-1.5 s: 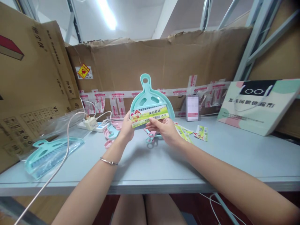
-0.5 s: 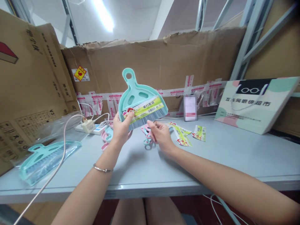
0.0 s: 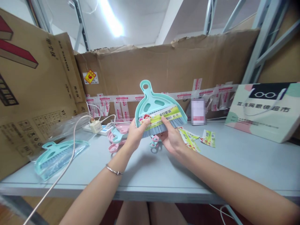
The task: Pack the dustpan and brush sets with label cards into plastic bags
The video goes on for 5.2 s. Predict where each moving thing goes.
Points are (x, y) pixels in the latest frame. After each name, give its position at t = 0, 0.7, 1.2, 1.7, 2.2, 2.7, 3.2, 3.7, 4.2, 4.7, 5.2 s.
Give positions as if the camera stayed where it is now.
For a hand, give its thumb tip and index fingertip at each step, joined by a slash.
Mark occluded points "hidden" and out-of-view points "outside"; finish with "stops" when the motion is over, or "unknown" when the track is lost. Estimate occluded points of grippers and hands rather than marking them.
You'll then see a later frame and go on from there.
teal dustpan and brush set: (158, 111) (152, 121) (154, 118) (164, 118) (161, 122) (156, 132) (154, 139) (157, 133) (156, 133) (153, 141) (158, 127)
green and yellow label card: (159, 117) (154, 124) (156, 121) (168, 119) (165, 123) (160, 135) (155, 139) (158, 135) (157, 139) (152, 147) (160, 133)
clear plastic bag: hidden (71, 122) (109, 131) (122, 137) (122, 132) (131, 118) (141, 118) (143, 120) (143, 120) (138, 126) (152, 118)
left hand: (150, 118)/(147, 116) (76, 115)/(73, 116) (115, 134)/(116, 135) (114, 152)/(115, 148) (131, 132)/(128, 133) (126, 117)/(127, 117) (145, 124)/(145, 126) (152, 130)/(152, 131) (153, 131)/(150, 131) (150, 126)/(150, 129) (149, 125)/(146, 122)
right hand: (161, 117)/(159, 116) (155, 122)/(156, 122) (158, 120)/(159, 122) (168, 119)/(169, 118) (166, 121)/(167, 121) (163, 131)/(161, 130) (157, 135)/(156, 133) (158, 133)/(159, 130) (157, 135)/(156, 130) (151, 143)/(152, 137) (161, 132)/(161, 127)

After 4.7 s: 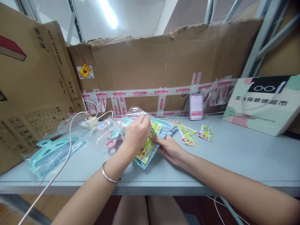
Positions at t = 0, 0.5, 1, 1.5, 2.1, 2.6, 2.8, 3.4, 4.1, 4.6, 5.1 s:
teal dustpan and brush set: (151, 136) (156, 122) (159, 120) (153, 119) (150, 121) (153, 122) (151, 124) (154, 125) (150, 123) (146, 119) (148, 121)
green and yellow label card: (150, 142) (158, 129) (161, 127) (154, 125) (153, 124) (158, 123) (157, 124) (155, 121) (153, 120) (148, 118) (148, 121)
clear plastic bag: (136, 122) (150, 113) (153, 114) (149, 114) (148, 119) (152, 122) (151, 124) (155, 126) (150, 125) (146, 123) (148, 125)
left hand: (148, 122)/(147, 125) (147, 120)/(143, 117) (140, 118)/(148, 122) (148, 127)/(146, 125) (145, 127)/(146, 124) (148, 134)/(146, 130) (144, 133)/(144, 130) (144, 137)/(143, 130) (136, 126)/(136, 128) (135, 124)/(133, 128) (137, 126)/(135, 129)
right hand: (149, 139)/(150, 133) (159, 127)/(159, 122) (163, 125)/(165, 120) (161, 124)/(161, 128) (157, 130)/(158, 127) (158, 129)/(158, 130) (159, 127)/(159, 126) (162, 130)/(163, 125) (164, 125)/(169, 111) (165, 129)/(165, 125) (165, 130)/(161, 130)

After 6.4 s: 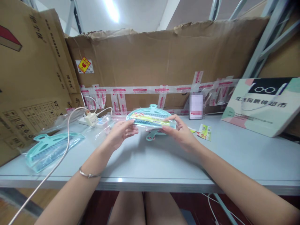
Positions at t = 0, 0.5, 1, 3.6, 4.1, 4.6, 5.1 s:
teal dustpan and brush set: (152, 117) (152, 115) (153, 110) hidden (242, 135) stops
green and yellow label card: (151, 119) (151, 120) (149, 122) hidden (250, 141) stops
clear plastic bag: (152, 120) (151, 115) (152, 112) hidden (247, 142) stops
clear plastic bag: (101, 131) (101, 131) (101, 131) (101, 131) (102, 126) (72, 78) (68, 116)
left hand: (134, 119)/(135, 124) (141, 123)/(141, 121) (137, 124)/(127, 113) (124, 122)/(125, 124) (117, 133)/(118, 128) (60, 90)/(64, 86) (92, 106)/(89, 98)
right hand: (163, 126)/(167, 123) (168, 120)/(172, 126) (165, 122)/(183, 104) unknown

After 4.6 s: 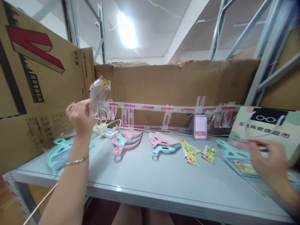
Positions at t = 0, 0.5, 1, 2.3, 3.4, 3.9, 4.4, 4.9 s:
clear plastic bag: (97, 95) (85, 124) (78, 128) stops
pink dustpan: (132, 134) (132, 134) (134, 133) (149, 142) (146, 126) (146, 124) (152, 127) (153, 130)
pink brush with white bristles: (164, 139) (164, 139) (164, 139) hidden (165, 138) (185, 124) (155, 134) (154, 136)
left hand: (91, 105)/(93, 102) (108, 118)/(106, 111) (130, 134)/(128, 135) (145, 130)/(145, 125) (138, 130)/(138, 130) (136, 126)/(136, 124) (144, 129)/(146, 130) (149, 136)/(148, 133)
right hand: (249, 143)/(247, 141) (160, 147)/(156, 144) (163, 144)/(159, 142) (157, 140)/(160, 141) (169, 145)/(166, 146) (191, 118)/(192, 124) (160, 128)/(159, 131) (161, 130)/(161, 132)

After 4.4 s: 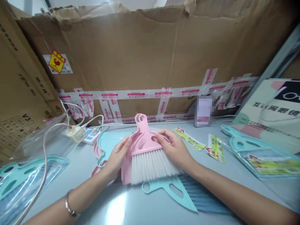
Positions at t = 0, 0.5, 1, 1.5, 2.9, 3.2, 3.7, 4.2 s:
pink dustpan: (143, 157) (147, 164) (150, 167) (146, 166) (148, 169) (148, 166) (145, 165) (140, 159)
pink brush with white bristles: (149, 150) (148, 151) (151, 158) (149, 159) (147, 161) (147, 159) (144, 159) (139, 152)
left hand: (132, 139)/(136, 134) (140, 150)/(139, 139) (140, 154)/(140, 141) (137, 148)/(138, 141) (139, 154)/(139, 141) (140, 152)/(139, 141) (137, 149)/(136, 140) (129, 144)/(131, 142)
right hand: (156, 134)/(155, 138) (157, 137)/(157, 139) (144, 136)/(143, 140) (145, 139)/(149, 139) (141, 141)/(149, 148) (138, 133)/(141, 140) (137, 131)/(139, 137) (188, 140)/(196, 137)

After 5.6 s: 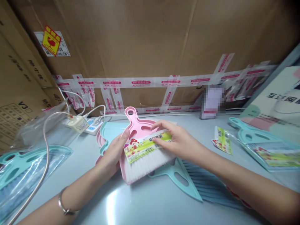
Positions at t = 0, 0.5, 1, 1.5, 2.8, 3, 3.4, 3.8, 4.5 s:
clear plastic bag: (40, 128) (40, 128) (40, 128) (39, 125) (145, 109) (141, 110) (145, 111) (148, 114) (154, 120)
pink dustpan: (144, 149) (140, 135) (154, 135) (162, 131) (156, 146) (161, 134) (157, 141) (157, 143) (161, 133)
pink brush with white bristles: (143, 141) (138, 130) (151, 129) (159, 125) (155, 139) (158, 128) (155, 135) (156, 136) (158, 128)
green and yellow label card: (148, 145) (143, 134) (159, 135) (167, 132) (162, 138) (168, 131) (163, 143) (164, 145) (172, 135)
left hand: (131, 128)/(138, 132) (134, 133)/(130, 127) (131, 124)/(134, 122) (45, 113)/(34, 117) (140, 119)/(137, 124) (142, 126)/(139, 126) (144, 122)/(143, 124) (155, 129)/(156, 135) (163, 137)/(159, 144)
right hand: (157, 138)/(151, 131) (168, 126)/(187, 120) (158, 133)/(157, 127) (166, 130)/(164, 121) (163, 135)/(157, 128) (167, 131)/(165, 123) (163, 137)/(159, 128) (163, 140)/(158, 129) (165, 137)/(165, 125)

